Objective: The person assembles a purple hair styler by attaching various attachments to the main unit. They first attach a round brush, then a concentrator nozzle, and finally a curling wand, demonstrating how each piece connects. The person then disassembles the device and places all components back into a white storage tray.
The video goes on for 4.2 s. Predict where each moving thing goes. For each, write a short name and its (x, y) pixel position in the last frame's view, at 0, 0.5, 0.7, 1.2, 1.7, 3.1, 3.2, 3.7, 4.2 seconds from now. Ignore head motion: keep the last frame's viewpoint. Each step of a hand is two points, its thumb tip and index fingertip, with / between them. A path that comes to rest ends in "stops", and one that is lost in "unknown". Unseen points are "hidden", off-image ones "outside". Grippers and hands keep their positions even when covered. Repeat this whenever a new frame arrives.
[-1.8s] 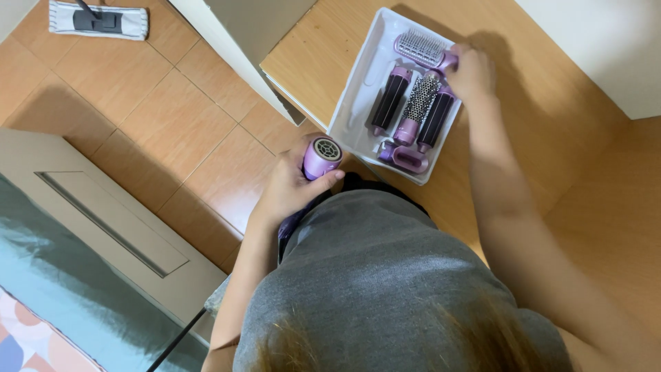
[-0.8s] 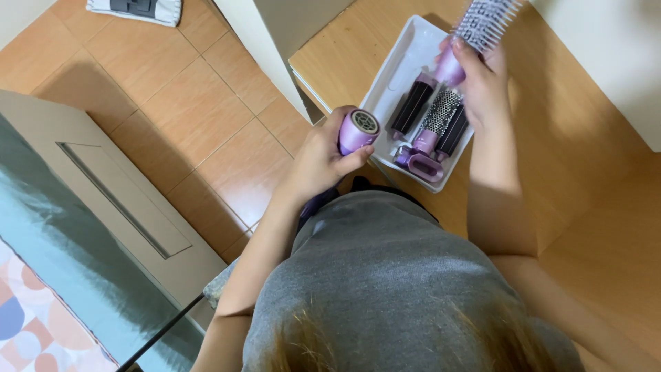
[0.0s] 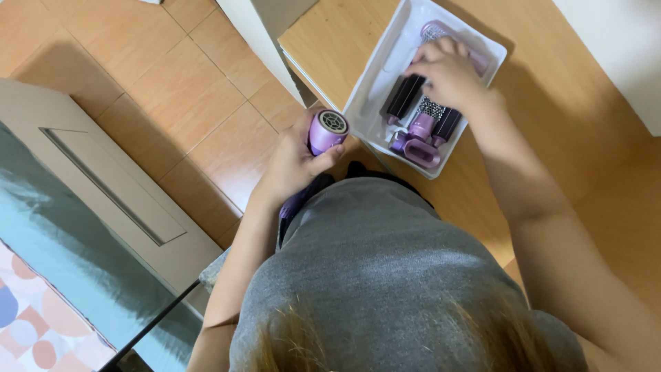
purple hair styler handle with black cord: (312, 161) (312, 161) (318, 163) (338, 147) (331, 156) (338, 189) (337, 190) (349, 184) (357, 174)
black and lilac curling barrel attachment: (404, 96) (411, 77) (430, 47) (462, 76) (458, 105) (429, 72) (429, 71) (431, 80) (429, 82)
left hand: (341, 150)/(330, 116) (340, 148)/(327, 113) (352, 154)/(338, 117) (377, 138)/(348, 96) (375, 152)/(336, 108) (391, 185)/(375, 129) (392, 187)/(377, 136) (395, 183)/(381, 141) (402, 181)/(379, 138)
right hand: (428, 90)/(408, 79) (412, 94)/(405, 68) (429, 49)/(433, 22) (463, 99)/(477, 22) (428, 140)/(440, 78) (422, 74)/(419, 32) (426, 72)/(421, 38) (427, 85)/(416, 57) (415, 101)/(414, 76)

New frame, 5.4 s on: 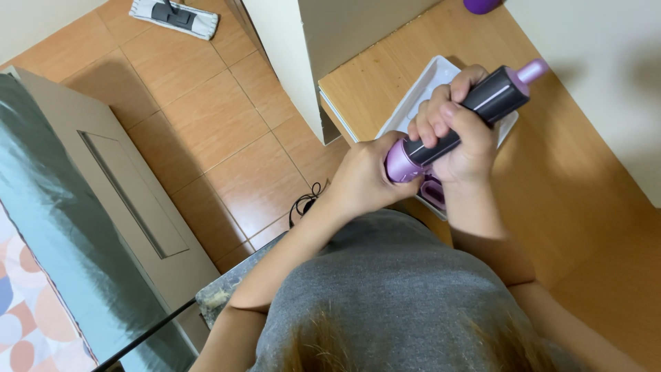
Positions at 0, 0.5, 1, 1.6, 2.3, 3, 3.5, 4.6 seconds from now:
purple hair styler handle with black cord: (388, 176) (385, 171) (386, 175) (384, 171) (379, 171) (373, 160) (375, 166) (379, 167)
black and lilac curling barrel attachment: (470, 114) (474, 107) (495, 101) (490, 97) (494, 99) (464, 103) (467, 94) (467, 90)
left hand: (421, 183)/(409, 153) (419, 179)/(409, 148) (419, 180)/(415, 146) (417, 173)/(412, 146) (413, 180)/(405, 144) (412, 163)/(394, 130) (408, 166)/(400, 139) (418, 174)/(407, 146)
right hand: (448, 106)/(459, 102) (445, 100)/(465, 92) (471, 98)/(487, 90) (469, 83)/(484, 80) (487, 78)/(492, 80) (448, 81)/(467, 81) (451, 82)/(453, 86) (455, 76)/(455, 81)

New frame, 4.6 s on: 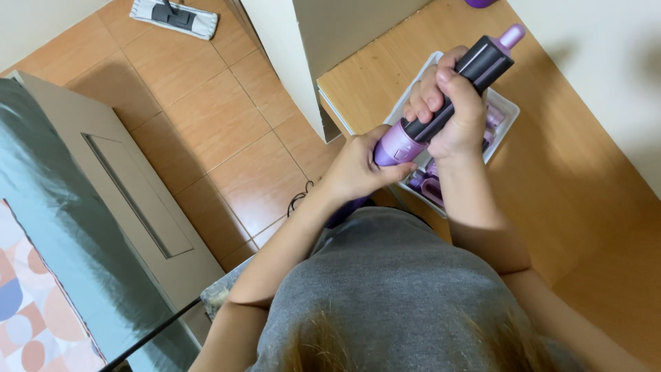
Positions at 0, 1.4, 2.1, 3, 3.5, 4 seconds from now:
purple hair styler handle with black cord: (376, 167) (359, 169) (391, 146) (369, 158) (346, 173) (338, 168)
black and lilac curling barrel attachment: (460, 89) (278, 71) (396, 5) (431, 70) (606, 59) (444, 118)
left hand: (414, 174)/(403, 146) (308, 55)/(314, 43) (376, 133)/(377, 99) (395, 151)/(387, 133) (367, 171)/(367, 156) (354, 155)/(353, 150)
right hand: (447, 76)/(447, 80) (356, 198)/(345, 175) (416, 147)/(369, 145) (434, 102)/(420, 51) outside/(632, 43) (446, 107)/(472, 91)

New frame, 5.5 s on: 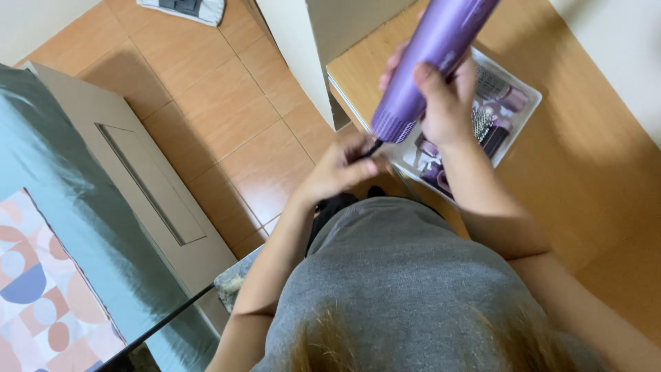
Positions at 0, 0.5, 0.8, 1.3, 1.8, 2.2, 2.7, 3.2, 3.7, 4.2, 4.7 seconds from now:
purple hair styler handle with black cord: (434, 50) (361, 127) (394, 107) (351, 138) (390, 20) (363, 188) (355, 133) (378, 194) (347, 100) (359, 149) (364, 151)
left hand: (375, 164)/(383, 143) (267, 160)/(257, 153) (257, 132)/(250, 121) (307, 176)/(304, 169) (328, 171)/(324, 159) (306, 142)/(302, 131) (331, 157)/(315, 156) (290, 148)/(294, 138) (348, 157)/(336, 156) (313, 142)/(313, 140) (351, 166)/(335, 161)
right hand: (413, 73)/(410, 31) (377, 135)/(352, 88) (399, 175)/(372, 123) (362, 144)/(348, 109) (384, 70)/(388, 38) (398, 191)/(378, 164) (363, 133)/(354, 112) (420, 191)/(394, 176) (354, 122)/(366, 91) (390, 191)/(369, 165) (378, 152)/(377, 133)

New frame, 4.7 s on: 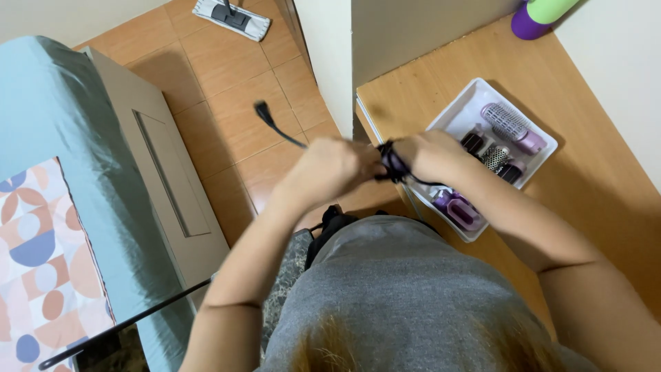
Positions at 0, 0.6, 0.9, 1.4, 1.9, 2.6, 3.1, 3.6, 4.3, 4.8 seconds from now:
purple hair styler handle with black cord: (393, 162) (422, 88) (382, 139) (395, 166) (479, 98) (486, 113) (483, 100) (478, 61) (478, 103) (473, 102)
left hand: (383, 170)/(368, 163) (371, 157)/(367, 153) (359, 151)/(360, 149) (414, 130)/(417, 139) (501, 70)/(501, 87) (512, 115)/(504, 82) (509, 96)/(503, 70) (498, 24)/(504, 42) (503, 101)/(517, 51) (493, 99)/(491, 70)
right hand: (406, 165)/(408, 148) (410, 116)/(410, 103) (391, 164)/(395, 139) (406, 199)/(400, 168) (498, 114)/(458, 106) (450, 151)/(485, 136) (487, 153)/(493, 145) (506, 156)/(509, 148) (482, 148)/(488, 142) (475, 123)/(500, 100)

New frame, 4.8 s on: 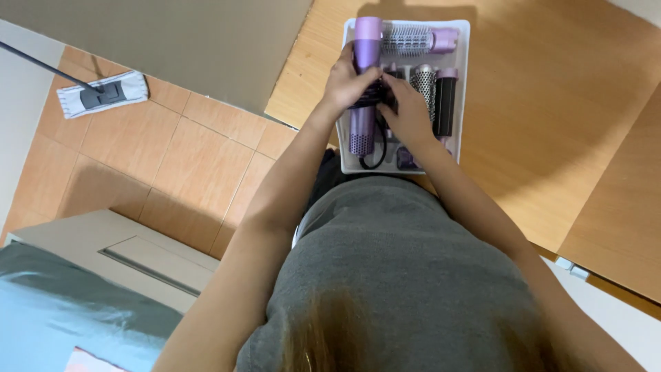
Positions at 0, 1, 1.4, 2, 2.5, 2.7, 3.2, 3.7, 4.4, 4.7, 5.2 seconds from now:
purple hair styler handle with black cord: (365, 88) (359, 94) (359, 89) (361, 93) (362, 91) (367, 92) (378, 84) (384, 80) (369, 77) (379, 78) (399, 66)
left hand: (379, 70)/(354, 40) (354, 87)/(345, 50) (373, 134)/(341, 87) (349, 106)/(345, 90) (365, 115)/(354, 86) (362, 103)/(357, 89) (361, 74)/(354, 65) (378, 85)/(365, 95) (377, 93)/(357, 76) (381, 90)/(366, 78) (345, 100)/(347, 93)
right hand: (381, 107)/(385, 72) (365, 99)/(375, 66) (376, 89)/(375, 64) (380, 101)/(393, 66) (377, 134)/(387, 107) (361, 143)/(385, 104) (369, 143)/(393, 93) (373, 136)/(400, 90) (409, 98)/(432, 77) (404, 107)/(391, 110) (385, 125)/(411, 78)

